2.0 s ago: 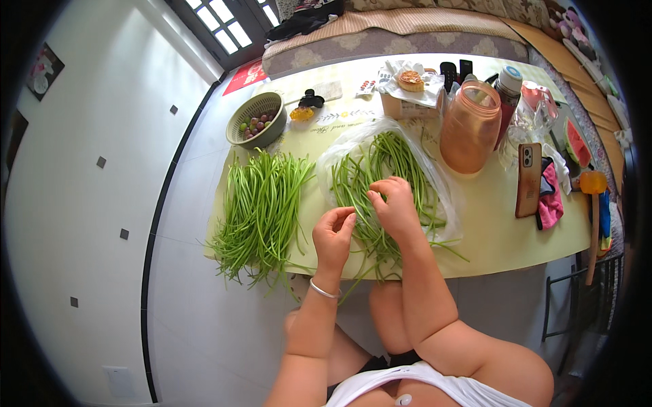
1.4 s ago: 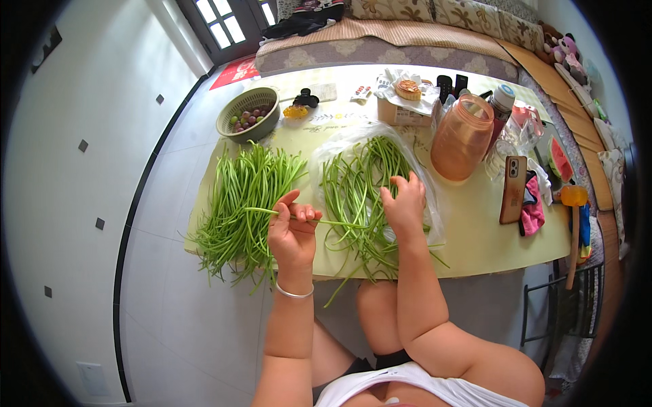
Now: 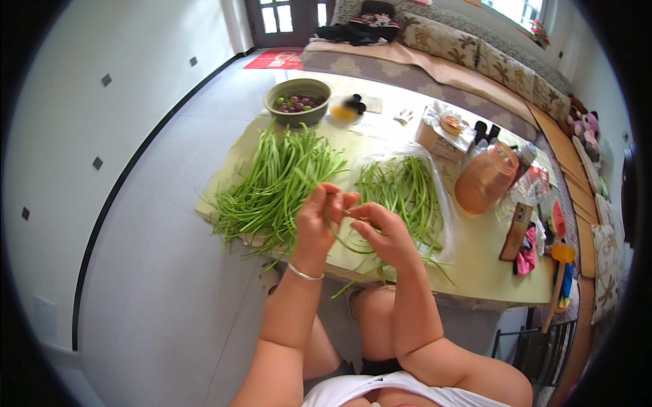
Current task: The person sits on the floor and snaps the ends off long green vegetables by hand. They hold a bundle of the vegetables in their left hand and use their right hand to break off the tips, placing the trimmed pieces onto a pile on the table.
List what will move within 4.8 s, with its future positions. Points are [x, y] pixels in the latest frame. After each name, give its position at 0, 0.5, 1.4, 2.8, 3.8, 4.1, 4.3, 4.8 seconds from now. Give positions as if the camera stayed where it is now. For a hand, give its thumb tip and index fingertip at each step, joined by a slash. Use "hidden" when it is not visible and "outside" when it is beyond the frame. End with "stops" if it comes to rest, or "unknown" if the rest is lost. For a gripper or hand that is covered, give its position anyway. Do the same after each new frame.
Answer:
bundle of long green vegetable stems: [332, 224] [259, 227] [348, 220] [342, 220] [325, 224] [345, 225] [348, 226] [336, 224]
left hand: [313, 188]/[333, 187] [216, 191]/[220, 189] [345, 191]/[361, 187] [338, 183]/[352, 179] [322, 184]/[334, 182] [349, 198]/[357, 195] [350, 196]/[358, 191] [333, 188]/[341, 187]
right hand: [354, 224]/[353, 215] [396, 203]/[400, 199] [374, 222]/[373, 220] [378, 210]/[374, 204] [385, 218]/[389, 211] [385, 218]/[388, 212] [378, 225]/[380, 217] [370, 221]/[370, 210]

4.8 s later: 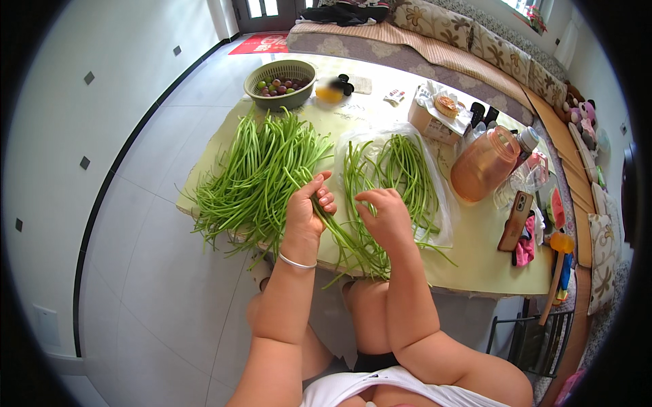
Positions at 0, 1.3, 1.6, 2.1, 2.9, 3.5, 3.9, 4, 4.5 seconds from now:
left hand: [318, 176]/[327, 174] [324, 180]/[336, 175] [326, 180]/[338, 177] [332, 180]/[344, 173] [316, 179]/[321, 181] [319, 178]/[325, 177] [319, 175]/[325, 174] [316, 176]/[322, 175] [325, 178]/[333, 175]
right hand: [360, 210]/[360, 198] [367, 232]/[354, 219] [367, 238]/[355, 230] [353, 222]/[357, 207] [354, 211]/[355, 205] [365, 199]/[362, 192] [355, 213]/[350, 211] [353, 218]/[348, 215] [354, 204]/[350, 197]

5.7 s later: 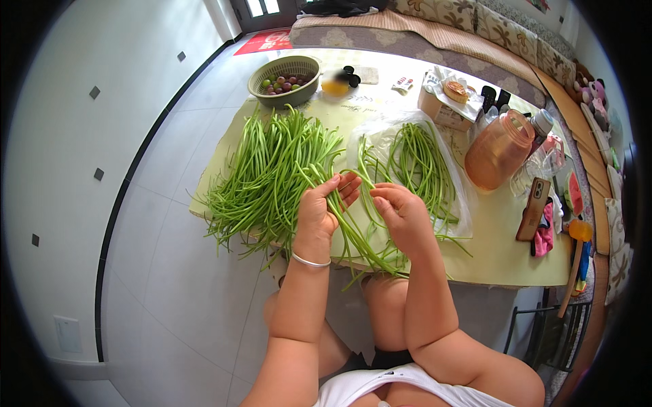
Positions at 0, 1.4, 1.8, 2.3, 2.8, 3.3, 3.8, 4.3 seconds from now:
bundle of long green vegetable stems: [337, 212] [347, 207] [347, 207] [296, 217] [329, 213] [344, 204] [337, 208] [313, 214]
left hand: [335, 177]/[341, 175] [352, 178]/[351, 165] [340, 171]/[351, 160] [262, 168]/[275, 151] [321, 173]/[325, 168] [337, 168]/[345, 163] [327, 172]/[329, 167] [302, 170]/[310, 161]
right hand: [377, 201]/[374, 195] [362, 195]/[356, 198] [358, 203]/[357, 211] [391, 187]/[395, 186] [394, 185]/[393, 181] [374, 198]/[367, 188] [381, 190]/[375, 181] [389, 208]/[395, 200]

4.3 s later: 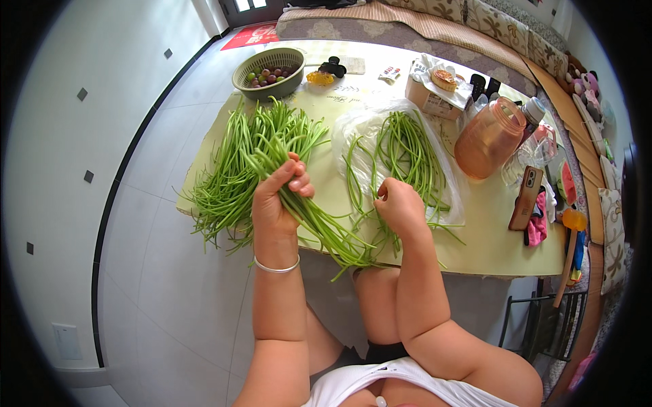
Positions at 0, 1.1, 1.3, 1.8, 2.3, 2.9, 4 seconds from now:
bundle of long green vegetable stems: [300, 207] [318, 205] [315, 206] [336, 198] [305, 203] [312, 201] [332, 200]
left hand: [286, 162]/[295, 153] [310, 158]/[313, 155] [310, 160]/[317, 155] [350, 176]/[353, 169] [303, 162]/[308, 153] [311, 168]/[312, 162] [338, 169]/[345, 160]
right hand: [378, 199]/[384, 190] [362, 213]/[367, 210] [367, 209]/[369, 206] [364, 181]/[361, 169] [360, 193]/[360, 176] [370, 183]/[369, 178] [373, 180]/[370, 174]

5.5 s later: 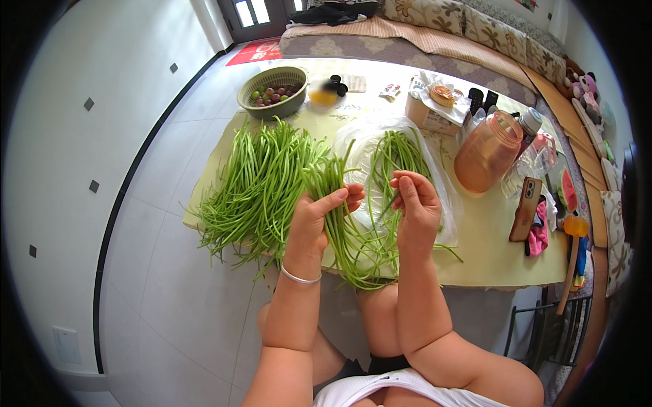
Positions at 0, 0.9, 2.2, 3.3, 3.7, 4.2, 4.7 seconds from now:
left hand: [345, 191]/[349, 184] [333, 189]/[336, 180] [329, 190]/[333, 180] [326, 188]/[335, 181] [324, 187]/[330, 180] [324, 184]/[335, 178] [323, 184]/[332, 175]
right hand: [403, 180]/[397, 175] [398, 187]/[405, 173] [392, 192]/[397, 177] [394, 188]/[399, 175] [397, 184]/[395, 175] [359, 213]/[352, 205] [360, 204]/[355, 206]

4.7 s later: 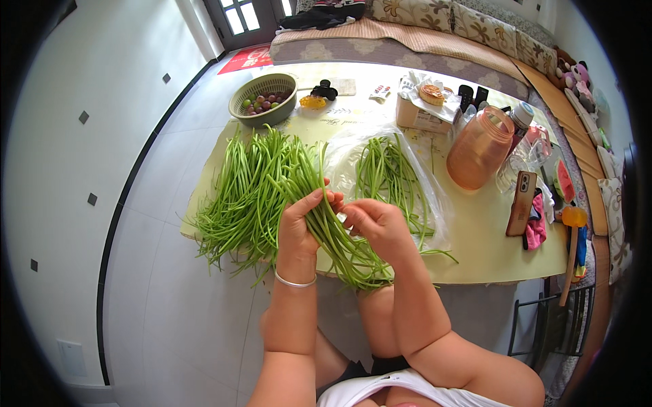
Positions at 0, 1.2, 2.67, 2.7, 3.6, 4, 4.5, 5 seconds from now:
right hand: [350, 208]/[347, 211] [347, 223]/[346, 219] [392, 187]/[396, 179] [393, 187]/[394, 179] [375, 198]/[379, 191] [357, 212]/[367, 202] [381, 193]/[383, 183] [391, 189]/[397, 178]

